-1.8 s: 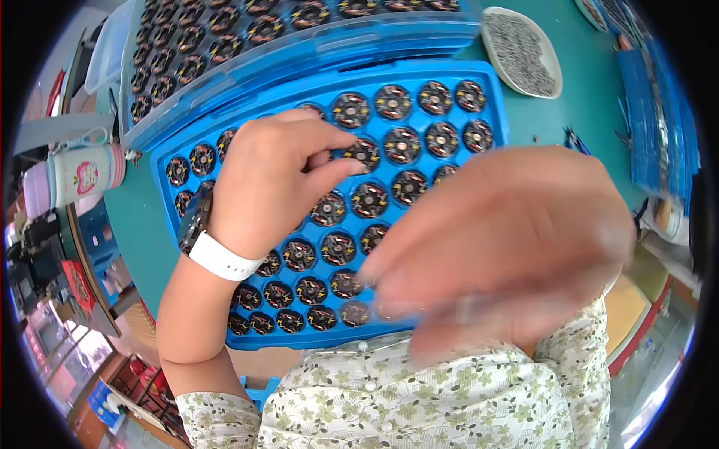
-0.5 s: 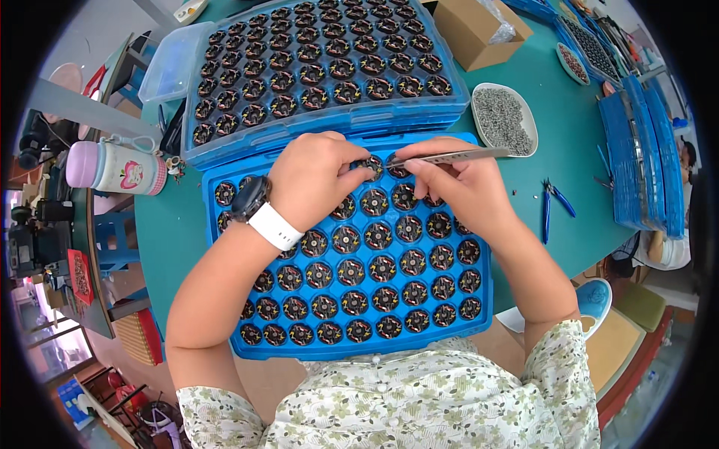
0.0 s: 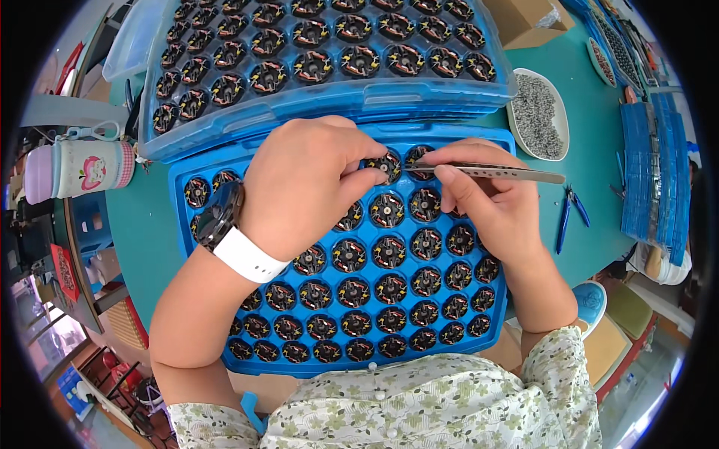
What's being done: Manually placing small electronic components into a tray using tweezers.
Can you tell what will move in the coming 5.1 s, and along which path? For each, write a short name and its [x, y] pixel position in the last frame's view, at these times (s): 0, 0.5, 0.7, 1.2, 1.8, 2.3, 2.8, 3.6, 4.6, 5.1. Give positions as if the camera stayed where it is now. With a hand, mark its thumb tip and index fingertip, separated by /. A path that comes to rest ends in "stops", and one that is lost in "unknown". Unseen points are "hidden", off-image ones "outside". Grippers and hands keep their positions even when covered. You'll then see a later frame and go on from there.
metal tweezers: [485, 172] [484, 176] [484, 174] [483, 184] [465, 155] [465, 157] [420, 283] [478, 180] [515, 179] [514, 182]
left hand: [374, 177]/[378, 152] [375, 177]/[377, 152] [374, 176]/[377, 154] [371, 177]/[367, 158] [375, 176]/[375, 152] [370, 179]/[370, 158] [371, 177]/[370, 157] [371, 178]/[368, 156] [406, 172]/[400, 155] [411, 171]/[412, 150]
right hand: [439, 173]/[429, 158] [434, 178]/[425, 163] [437, 177]/[427, 162] [432, 182]/[424, 164] [427, 168]/[414, 166] [434, 171]/[420, 169] [421, 230]/[394, 215] [440, 188]/[425, 169] [473, 176]/[466, 161] [473, 178]/[466, 163]

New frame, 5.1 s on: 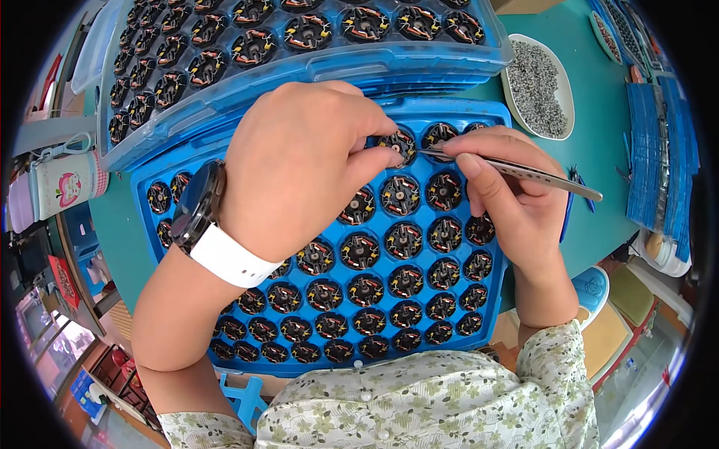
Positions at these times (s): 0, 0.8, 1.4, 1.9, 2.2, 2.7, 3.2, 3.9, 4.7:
metal tweezers: [511, 168] [507, 167] [510, 165] [511, 165] [506, 162] [501, 155] [501, 148] [483, 112] [500, 197]
right hand: [461, 162]/[450, 145] [455, 166]/[446, 148] [460, 159]/[451, 142] [459, 163]/[450, 145] [453, 158]/[441, 145] [452, 158]/[438, 144] [453, 152]/[438, 142] [441, 133]/[431, 136] [447, 185]/[434, 174]

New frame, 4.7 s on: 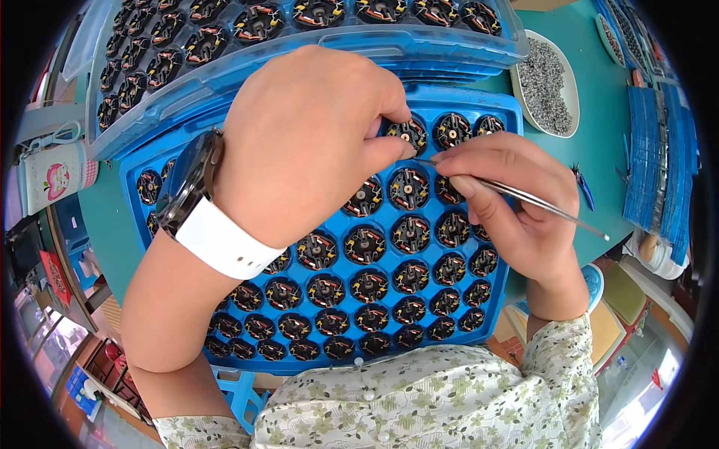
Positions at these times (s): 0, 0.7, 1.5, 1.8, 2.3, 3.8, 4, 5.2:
metal tweezers: [512, 192] [527, 184] [520, 169] [520, 165] [506, 114] [517, 168] [521, 167] [506, 239]
left hand: [394, 144]/[387, 112] [389, 141]/[386, 112] stops
right hand: [458, 177]/[445, 166] [467, 171]/[463, 152] [451, 165]/[439, 149] [452, 162]/[440, 146] [451, 132]/[442, 128] [465, 171]/[456, 148] [469, 167]/[461, 145] [458, 232]/[451, 213]

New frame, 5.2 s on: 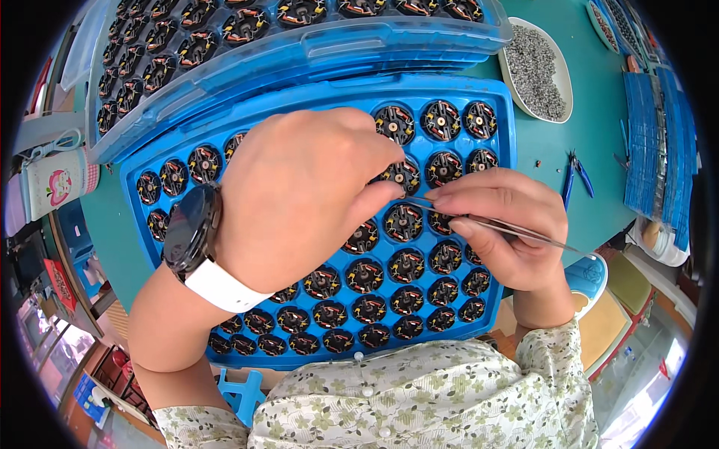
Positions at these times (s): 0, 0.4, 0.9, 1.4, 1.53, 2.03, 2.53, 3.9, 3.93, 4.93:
metal tweezers: [500, 224] [497, 227] [499, 222] [500, 206] [500, 205] [497, 190] [501, 196] [502, 176] [501, 172] [504, 219]
right hand: [451, 219]/[443, 199] [450, 227]/[438, 205] [452, 228]/[438, 205] [453, 215]/[443, 198] [452, 215]/[443, 196] [448, 200]/[438, 187] [445, 202]/[438, 185] [452, 187]/[442, 176] [451, 187]/[441, 177] [456, 212]/[448, 191]

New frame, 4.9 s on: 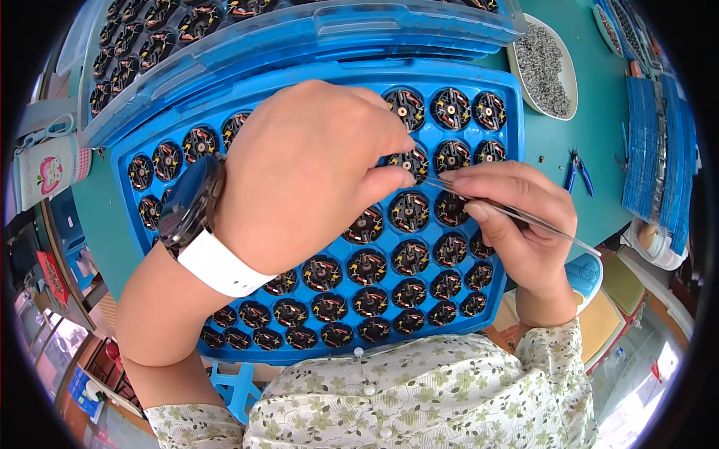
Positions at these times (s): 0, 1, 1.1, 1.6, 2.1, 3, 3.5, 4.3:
metal tweezers: [512, 212] [508, 208] [512, 209] [512, 207] [521, 234] [511, 243] [511, 248] [511, 252]
left hand: [396, 177]/[399, 143] [399, 181]/[401, 143] [399, 181]/[401, 144] [399, 179]/[401, 143] [396, 174]/[400, 140] [387, 223]/[393, 190] [398, 223]/[395, 192] [394, 226]/[393, 198]
right hand: [463, 203]/[456, 181] [462, 210]/[452, 187] [467, 209]/[458, 185] [462, 203]/[453, 184] [471, 231]/[471, 208] [462, 234]/[456, 218] [463, 239]/[458, 222] [464, 244]/[456, 227]

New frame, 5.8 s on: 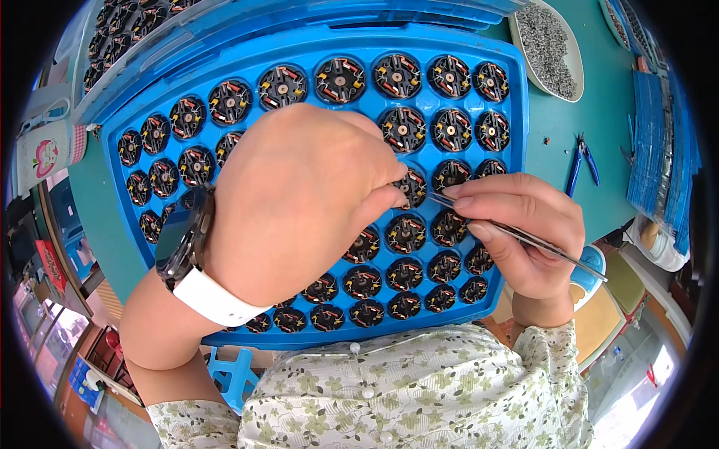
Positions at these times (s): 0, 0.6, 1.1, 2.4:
metal tweezers: [518, 233] [519, 228] [520, 228] [512, 193]
right hand: [468, 224]/[460, 205] [465, 222]/[460, 203] [464, 221]/[461, 201] [461, 212]/[453, 197]

